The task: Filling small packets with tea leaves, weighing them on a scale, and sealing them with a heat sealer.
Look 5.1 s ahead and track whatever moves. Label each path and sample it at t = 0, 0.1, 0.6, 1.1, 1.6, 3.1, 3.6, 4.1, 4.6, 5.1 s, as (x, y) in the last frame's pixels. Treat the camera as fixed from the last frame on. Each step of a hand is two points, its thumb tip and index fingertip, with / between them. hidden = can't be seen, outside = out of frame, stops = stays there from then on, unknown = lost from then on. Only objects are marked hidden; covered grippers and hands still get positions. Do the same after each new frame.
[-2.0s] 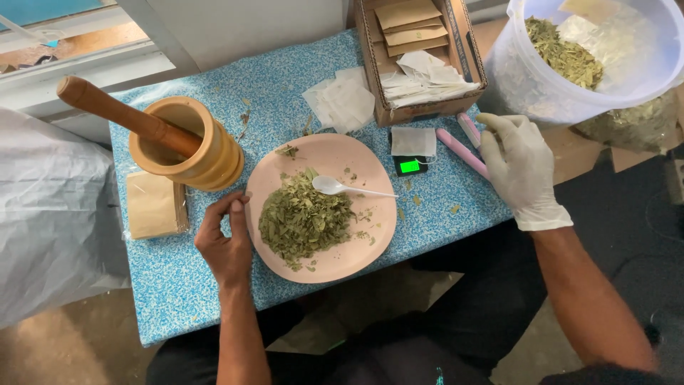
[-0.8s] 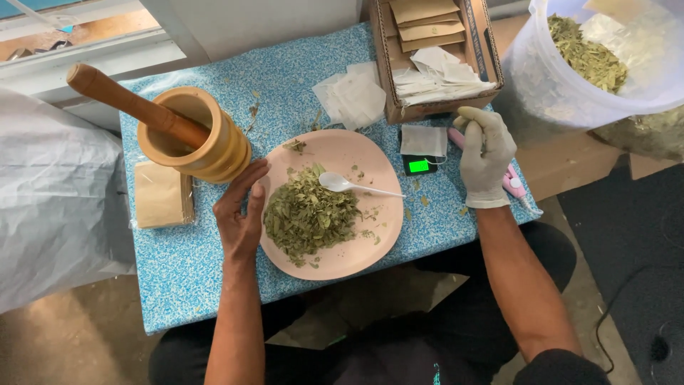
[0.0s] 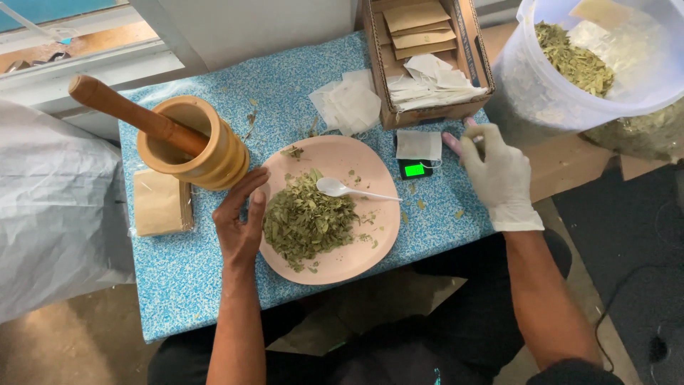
white tea bag: (419, 144) (419, 144) (419, 144) (392, 146) (336, 201) (248, 192) (255, 203) (263, 205) stops
white plastic spoon: (349, 190) (349, 190) (349, 190) (349, 190) (349, 190) (358, 178) (368, 182) (363, 175) (355, 176) (360, 170)
left hand: (258, 190)/(268, 174) (261, 189)/(270, 174) (261, 189)/(270, 175) (284, 199)/(276, 175) (346, 231)/(321, 176) (259, 201)/(243, 175) (270, 210)/(251, 183) (276, 212)/(257, 185) (281, 212)/(260, 187) (282, 213)/(263, 186)
right hand: (466, 138)/(470, 141) (457, 153)/(463, 161) (436, 151)/(444, 156) (410, 162)/(412, 160) (345, 215)/(339, 209) (364, 187)/(366, 180) (383, 171)/(383, 180) (368, 171)/(370, 171) (359, 169)/(357, 177) (365, 167)/(366, 172)

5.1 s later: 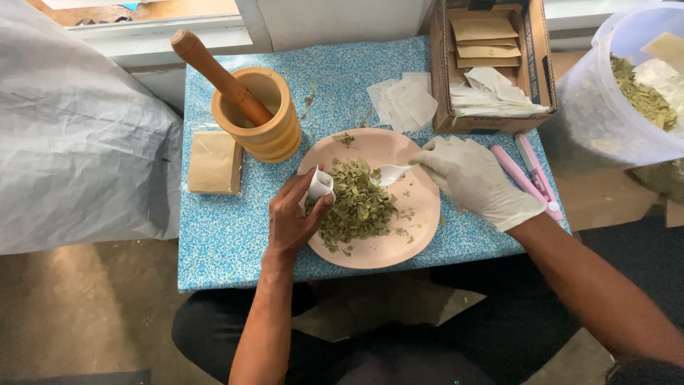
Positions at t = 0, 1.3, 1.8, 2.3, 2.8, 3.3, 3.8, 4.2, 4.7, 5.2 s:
white tea bag: (320, 185) (318, 184) (314, 181) (318, 183) (328, 155) (327, 165) (325, 166) (322, 165) (327, 167) (327, 171)
white plastic spoon: (405, 169) (369, 146) (404, 168) (402, 175) (406, 170) (376, 140) (357, 136) (403, 169) (397, 178) hidden
left hand: (334, 194)/(320, 165) (331, 193)/(316, 166) (329, 191)/(314, 166) (333, 191)/(318, 166) (341, 167)/(328, 137) (337, 176)/(324, 147) (337, 177)/(322, 146) (333, 175)/(319, 147) (338, 177)/(324, 148) (340, 183)/(324, 150)
right hand: (420, 164)/(417, 169) (394, 138)/(383, 142) (420, 167)/(417, 167) (415, 172)/(412, 173) (420, 168)/(418, 165) (398, 137)/(391, 132) (388, 133)/(373, 126) (416, 172)/(415, 162) (396, 188)/(398, 173) (355, 173)/(342, 151)

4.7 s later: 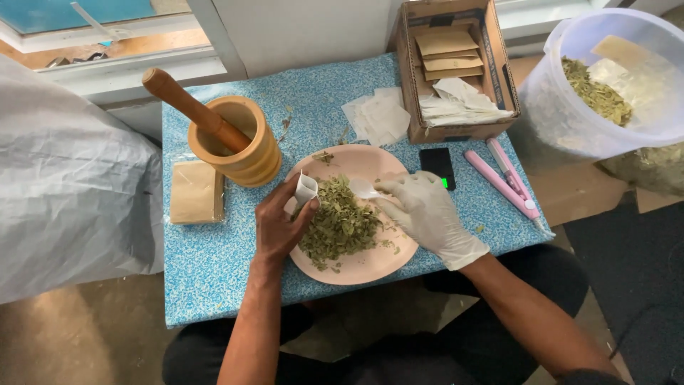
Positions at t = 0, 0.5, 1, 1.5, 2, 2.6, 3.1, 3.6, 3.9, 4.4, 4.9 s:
white tea bag: (306, 189) (306, 193) (308, 199) (318, 198) (327, 206) (346, 187) (345, 195) (336, 196) (336, 196) (353, 188) (345, 189)
pink heat sealer: (506, 181) (506, 181) (506, 181) (506, 181) (506, 181) (506, 181) (506, 181) (496, 173) (511, 180) (413, 179) (366, 171)
left hand: (318, 198)/(301, 171) (320, 204)/(301, 173) (318, 213)/(310, 179) (302, 204)/(300, 176) (306, 187)/(310, 186) (327, 204)/(320, 190) (340, 196)/(336, 168) (333, 198)/(323, 166) (335, 203)/(317, 167) (353, 195)/(340, 154) (347, 188)/(328, 145)
right hand: (375, 203)/(377, 188) (333, 194)/(318, 173) (318, 187)/(297, 175) (324, 179)/(316, 174) (329, 180)/(323, 182) (362, 169)/(354, 170) (424, 159)/(423, 145) (484, 189)/(508, 165) (503, 197)/(510, 176) (409, 193)/(394, 167) (357, 185)/(351, 159)

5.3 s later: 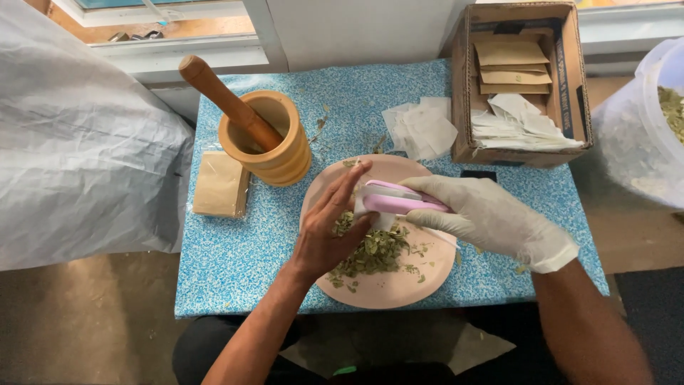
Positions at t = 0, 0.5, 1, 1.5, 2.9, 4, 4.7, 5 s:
white tea bag: (376, 214) (366, 205) (357, 204) (357, 215) (365, 221) hidden hidden (340, 214)
pink heat sealer: (410, 200) (617, 184) (469, 146) (397, 198) (389, 206) (385, 211) (381, 209) (380, 207)
left hand: (377, 215)/(362, 166) (362, 211)/(340, 165) (354, 210)/(332, 162) (361, 214)/(340, 167) (369, 218)/(347, 167) (359, 222)/(358, 194) (359, 220)/(356, 190) (359, 220)/(355, 190)
right hand: (401, 216)/(397, 182) (605, 195)/(577, 160) (464, 159)/(438, 115) (388, 219)/(383, 176) (383, 217)/(373, 184) (393, 228)/(382, 188) (391, 221)/(377, 190) (387, 219)/(378, 192)

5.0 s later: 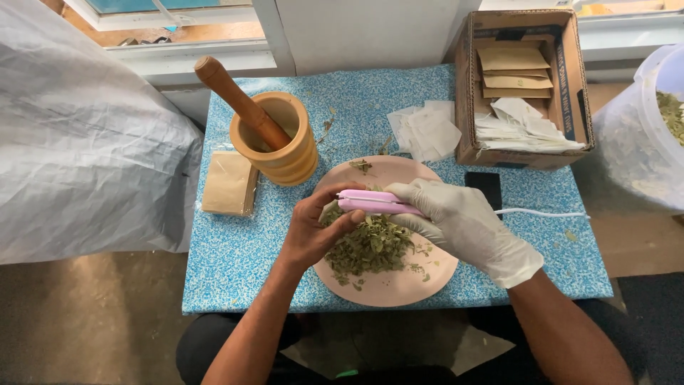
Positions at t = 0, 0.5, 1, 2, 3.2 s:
white tea bag: (347, 210) (370, 191) (371, 195) (363, 205) (363, 211)
pink heat sealer: (387, 203) (404, 182) (406, 188) (393, 194) (386, 197)
left hand: (365, 216)/(361, 187) (352, 207)/(361, 194) stops
right hand: (393, 216)/(385, 189) (405, 195)/(392, 182) (409, 198)/(392, 192) (389, 214)/(388, 181) (390, 217)/(385, 185)

